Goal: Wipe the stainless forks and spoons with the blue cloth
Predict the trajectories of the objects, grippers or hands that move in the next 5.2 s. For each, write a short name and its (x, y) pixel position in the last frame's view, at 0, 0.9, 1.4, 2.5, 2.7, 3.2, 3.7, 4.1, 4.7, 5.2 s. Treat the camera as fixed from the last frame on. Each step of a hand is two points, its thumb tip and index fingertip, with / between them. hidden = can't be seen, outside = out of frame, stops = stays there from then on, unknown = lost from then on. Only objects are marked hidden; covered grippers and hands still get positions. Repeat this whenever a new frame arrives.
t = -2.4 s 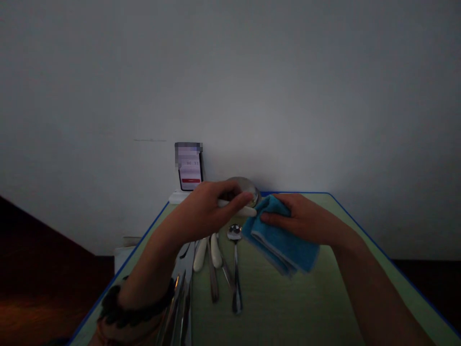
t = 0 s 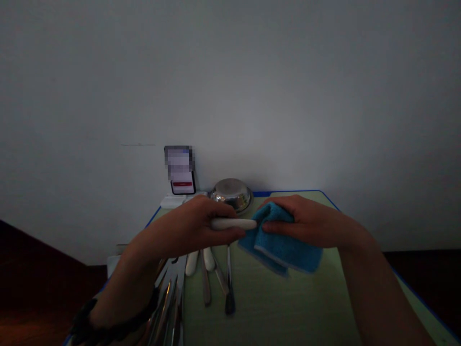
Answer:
blue cloth: (281, 240) (289, 238) (284, 239) (287, 240) (288, 241) (286, 241) (289, 237) (289, 237) (284, 207) (256, 248)
white-handled fork: (243, 224) (241, 219) (237, 221) (236, 221) (236, 221) (236, 221) (236, 215) (240, 216) (234, 218) (234, 222)
left hand: (246, 234)/(235, 235) (240, 230)/(245, 217) (243, 230)/(251, 220) (241, 230)/(248, 220) (240, 231)/(247, 222) (241, 230)/(246, 223) (237, 228)/(245, 212) (241, 226)/(245, 213) (238, 219)/(229, 229) (238, 221)/(231, 230)
right hand: (264, 229)/(260, 223) (268, 225)/(265, 219) (267, 229)/(261, 221) (273, 226)/(265, 221) (276, 228)/(268, 226) (274, 228)/(266, 223) (274, 221)/(269, 218) (267, 216)/(266, 216) (277, 198)/(271, 194) (238, 238)/(243, 234)

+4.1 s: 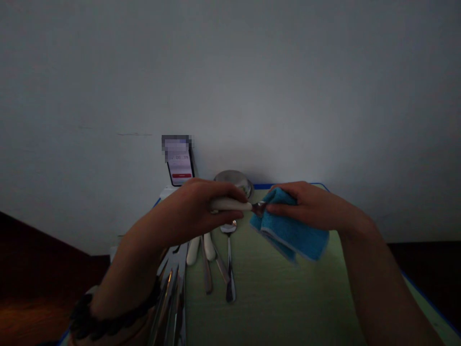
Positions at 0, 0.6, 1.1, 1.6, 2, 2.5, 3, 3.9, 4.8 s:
blue cloth: (290, 227) (285, 197) (256, 238) (267, 260) (297, 263) (286, 247) (294, 213) (288, 219) (272, 217)
white-handled fork: (241, 206) (234, 209) (234, 212) (228, 224) (236, 227) (249, 211) (251, 204) (250, 210) (240, 208)
left hand: (242, 216)/(245, 203) (238, 209)/(229, 219) (238, 211)/(231, 220) (233, 225)/(226, 237) (234, 226)/(229, 238) (254, 215)/(243, 223) (252, 204)/(250, 219) (255, 201)/(247, 225) (247, 218)/(242, 213)
right hand: (268, 207)/(266, 207) (278, 188)/(272, 184) (238, 228)/(243, 224) (243, 236)/(264, 240) (268, 238)/(271, 241) (261, 217)/(271, 220) (279, 177)/(289, 192) (269, 186)/(275, 195) (267, 224)/(268, 222)

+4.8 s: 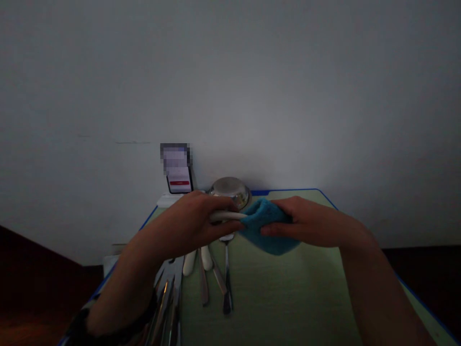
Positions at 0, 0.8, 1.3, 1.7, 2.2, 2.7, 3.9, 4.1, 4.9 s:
blue cloth: (268, 226) (293, 238) (283, 221) (309, 243) (278, 183) (273, 189) (271, 179) (263, 181) (268, 172)
white-handled fork: (236, 216) (253, 210) (246, 218) (241, 217) (248, 196) hidden (240, 198) (240, 196) (240, 189)
left hand: (243, 226)/(239, 221) (233, 219)/(242, 200) (244, 225)/(243, 216) (231, 224)/(231, 228) (249, 208)/(245, 216) (253, 222)/(248, 227) (241, 210)/(235, 217) (246, 207)/(238, 216) (237, 199)/(234, 211)
right hand: (263, 233)/(264, 231) (276, 224)/(287, 231) (268, 198)/(288, 211) (286, 225)/(284, 220) (278, 166)/(276, 186) (273, 175)/(266, 176) (275, 167)/(266, 169) (261, 173)/(257, 183) (292, 159)/(265, 158)

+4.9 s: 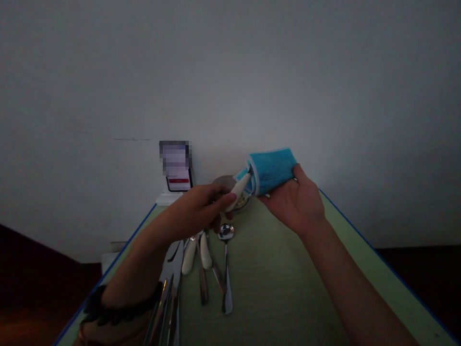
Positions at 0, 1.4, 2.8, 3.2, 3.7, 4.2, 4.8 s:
blue cloth: (269, 171) (251, 206) (274, 201) (261, 181) (273, 169) (264, 180) (255, 191)
white-handled fork: (241, 187) hidden hidden (254, 202) (239, 166) (243, 201) (223, 198)
left hand: (238, 198)/(235, 210) (234, 203)/(230, 200) (244, 188)/(245, 185) (262, 216)/(245, 228) (234, 188)/(227, 206) (247, 212)/(234, 230) (227, 207)/(219, 221)
right hand: (294, 158)/(266, 157) (242, 213)/(246, 218) (270, 177)/(266, 203) (267, 172)/(259, 175) (290, 163)/(266, 155) unknown

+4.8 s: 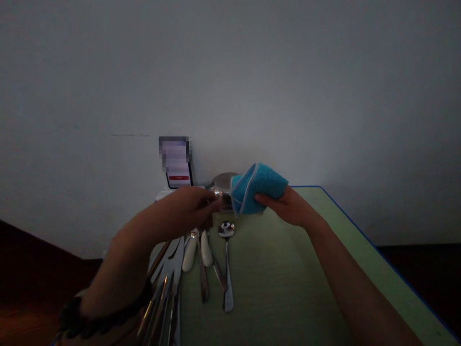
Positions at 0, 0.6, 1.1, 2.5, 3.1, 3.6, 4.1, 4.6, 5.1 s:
blue cloth: (256, 188) (248, 212) (260, 215) (261, 188) (259, 199) (291, 235) (284, 234) (285, 241) (311, 221)
white-handled fork: (223, 195) (225, 194) (226, 192) (231, 222) (239, 223) (268, 250) (260, 237) (263, 234) (285, 242)
left hand: (228, 204)/(220, 218) (241, 195)/(244, 183) (245, 190)/(240, 188) (228, 182)/(242, 185) (236, 183)/(236, 195) (277, 215)/(271, 218) (266, 202)/(261, 212) (264, 199)/(264, 205) (281, 206)/(281, 215)
right hand: (256, 197)/(250, 193) (253, 219)/(244, 210) (260, 184)/(244, 199) (268, 172)/(257, 180) (287, 176)/(265, 190) (311, 227)/(311, 216) (303, 246)/(299, 244) (302, 231)/(305, 220) (311, 226)/(303, 218)

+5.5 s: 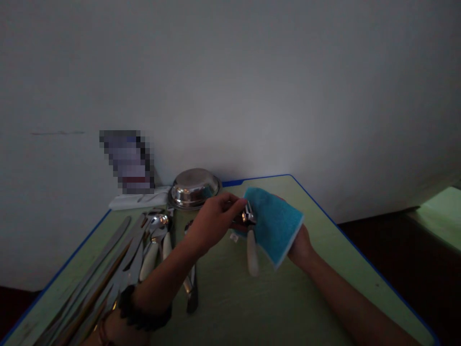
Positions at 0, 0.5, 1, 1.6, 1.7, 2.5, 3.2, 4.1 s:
blue cloth: (260, 225) (247, 250) (243, 277) (247, 285) (253, 289) (251, 277) (243, 281) (246, 286)
white-handled fork: (251, 238) (248, 222) (241, 242) hidden hidden hidden hidden (237, 244)
left hand: (249, 202)/(247, 211) (250, 220)/(246, 229) (241, 247)/(238, 258) (241, 248)/(238, 256) (242, 256)/(242, 263) (232, 232)/(233, 236) (245, 249)/(241, 253) (235, 233)/(213, 249)

